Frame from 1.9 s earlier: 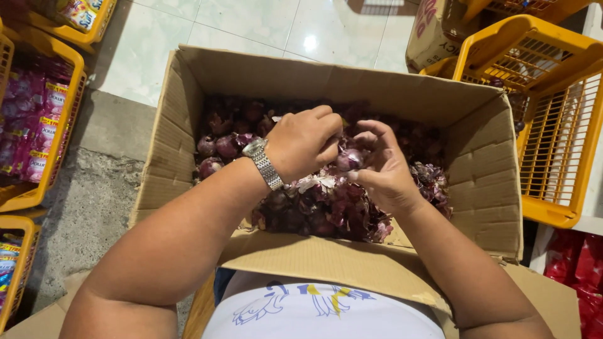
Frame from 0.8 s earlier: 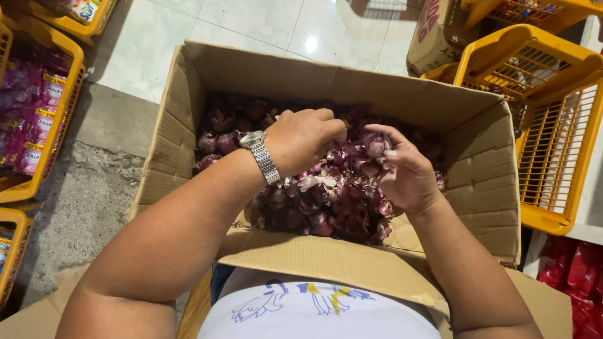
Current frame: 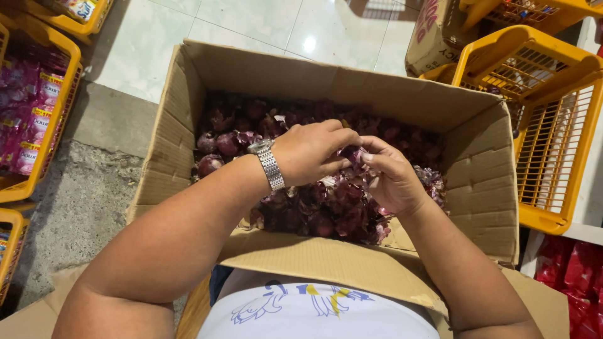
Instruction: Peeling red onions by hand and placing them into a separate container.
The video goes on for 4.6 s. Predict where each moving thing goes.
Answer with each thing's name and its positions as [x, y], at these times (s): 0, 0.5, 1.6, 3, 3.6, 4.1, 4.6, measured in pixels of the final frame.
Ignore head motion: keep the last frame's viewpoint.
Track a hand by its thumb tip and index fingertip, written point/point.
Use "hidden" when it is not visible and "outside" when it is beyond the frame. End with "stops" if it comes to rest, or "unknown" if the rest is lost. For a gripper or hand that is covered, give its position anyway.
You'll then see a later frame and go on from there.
small red onion: [356, 156] [356, 163] [356, 165] [365, 147] [364, 151] stops
left hand: [345, 162]/[352, 143] [347, 172]/[359, 149] [348, 176]/[358, 149] [352, 157]/[365, 131] [356, 156]/[366, 138] [353, 155]/[364, 137] [352, 164]/[360, 138]
right hand: [367, 154]/[355, 141] [368, 163]/[363, 149] [358, 166]/[356, 149] [355, 173]/[360, 154] [378, 162]/[380, 148] [368, 163]/[366, 174] [367, 161]/[369, 146]

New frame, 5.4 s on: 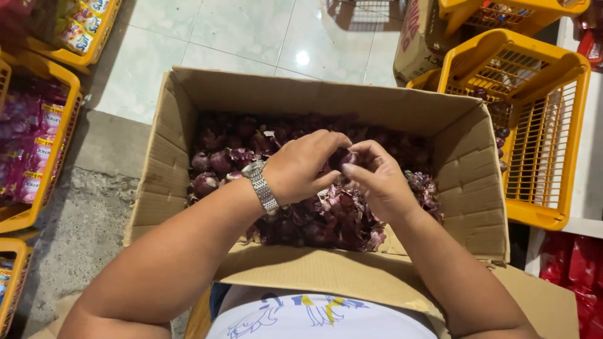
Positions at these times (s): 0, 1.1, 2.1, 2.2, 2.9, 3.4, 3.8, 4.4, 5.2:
small red onion: [343, 159] [353, 162] [350, 167] [351, 166] [349, 165] [347, 172] [352, 160] [344, 164] [350, 159]
left hand: [336, 176]/[347, 141] [338, 161]/[342, 148] [324, 163]/[328, 150] [320, 166]/[325, 153] [343, 174]/[346, 155] [339, 151]/[335, 151] [318, 153]/[327, 151] [340, 177]/[339, 154] [338, 170]/[333, 154]
right hand: [346, 167]/[351, 150] [358, 170]/[356, 149] [363, 178]/[351, 149] [374, 169]/[349, 144] [360, 157]/[355, 122] [361, 174]/[354, 121] [345, 181]/[345, 142] [336, 178]/[349, 149] [355, 165]/[351, 146]

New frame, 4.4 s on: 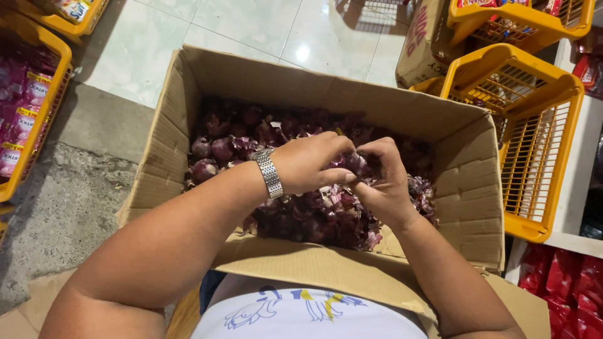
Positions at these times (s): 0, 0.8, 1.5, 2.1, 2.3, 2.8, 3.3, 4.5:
small red onion: [353, 163] [360, 158] [362, 155] [355, 165] [358, 157] [354, 162] [371, 166] hidden
left hand: [348, 175]/[348, 152] [348, 168]/[344, 151] [347, 155]/[351, 144] [340, 143]/[344, 139] [342, 150]/[349, 144] [346, 147]/[343, 145] [327, 160]/[329, 158] [310, 173]/[313, 165]
right hand: [343, 176]/[360, 148] [365, 165]/[361, 145] [374, 154]/[364, 145] [359, 175]/[361, 151] [359, 167]/[365, 147] [352, 172]/[359, 153] [358, 174]/[354, 161] [327, 180]/[331, 163]

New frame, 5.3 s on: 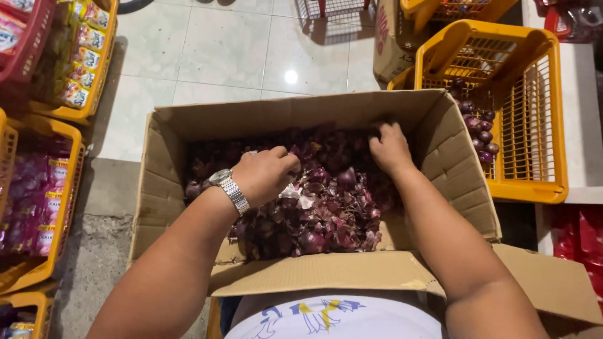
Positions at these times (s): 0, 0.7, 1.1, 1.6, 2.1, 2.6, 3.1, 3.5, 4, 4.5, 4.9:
pointed red onion: hidden [361, 146] [356, 144] [349, 168] [335, 177] [340, 180] [330, 175] [338, 168] [330, 184] [325, 179] [324, 177]
left hand: [287, 179]/[290, 171] [288, 176]/[292, 169] [300, 173]/[302, 166] [304, 173]/[308, 166] [317, 183]/[320, 169] [321, 190]/[326, 168] [316, 183]/[326, 171] [324, 185]/[332, 177] [312, 173]/[318, 169] [305, 160]/[310, 156] [313, 171]/[315, 162]
right hand: [372, 139]/[376, 132] [350, 154]/[357, 147] [363, 136]/[354, 130] [367, 154]/[350, 151] [345, 162]/[328, 154] [349, 160]/[336, 163] [327, 157]/[324, 167] [342, 153]/[330, 152] [322, 200]/[323, 166] [323, 191]/[328, 166] [311, 191]/[325, 161]

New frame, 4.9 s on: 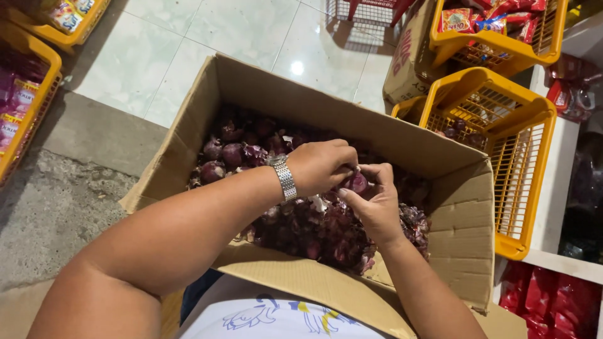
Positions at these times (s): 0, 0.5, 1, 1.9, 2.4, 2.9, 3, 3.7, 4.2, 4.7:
pointed red onion: [355, 183] [357, 182] [359, 181] [359, 190] [382, 171] [353, 173] [346, 169] [476, 168] [517, 185] [514, 212]
left hand: [347, 173]/[350, 166] [343, 172]/[348, 164] [341, 166]/[350, 158] [344, 168]/[350, 160] [328, 172]/[335, 167] [339, 177]/[346, 165] [336, 177]/[338, 165] [362, 224]/[362, 224] [334, 207]/[341, 206] [336, 191]/[334, 193]
right hand: [339, 192]/[362, 169] [342, 184]/[361, 163] [348, 192]/[359, 166] [377, 175]/[357, 181] [408, 158]/[375, 155] [360, 171]/[357, 157] [350, 170]/[354, 153] [509, 167]/[518, 157] [555, 184]/[515, 168] [350, 203]/[352, 188]

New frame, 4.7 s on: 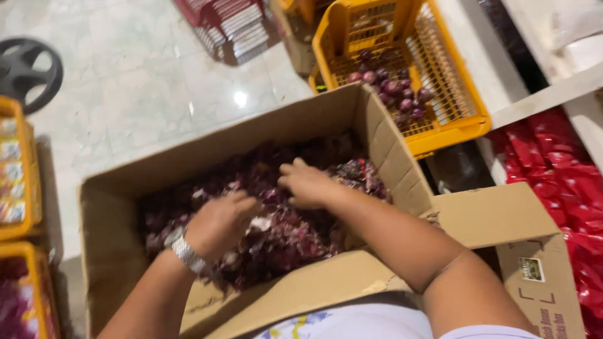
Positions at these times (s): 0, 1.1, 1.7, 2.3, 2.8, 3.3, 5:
round red onion: hidden [254, 200] [249, 202] [242, 203] [246, 199] [243, 198] [231, 203]
left hand: [251, 216]/[254, 217] [234, 208]/[239, 193] [249, 221]/[243, 178] [248, 221]/[241, 174] [258, 215]/[253, 181] [255, 210]/[248, 181] [241, 221]/[240, 190]
right hand: [293, 201]/[286, 188] [261, 206]/[251, 182] [256, 181]/[258, 190] [242, 194]/[243, 194] [243, 187]/[247, 193] [243, 186]/[249, 191] unknown

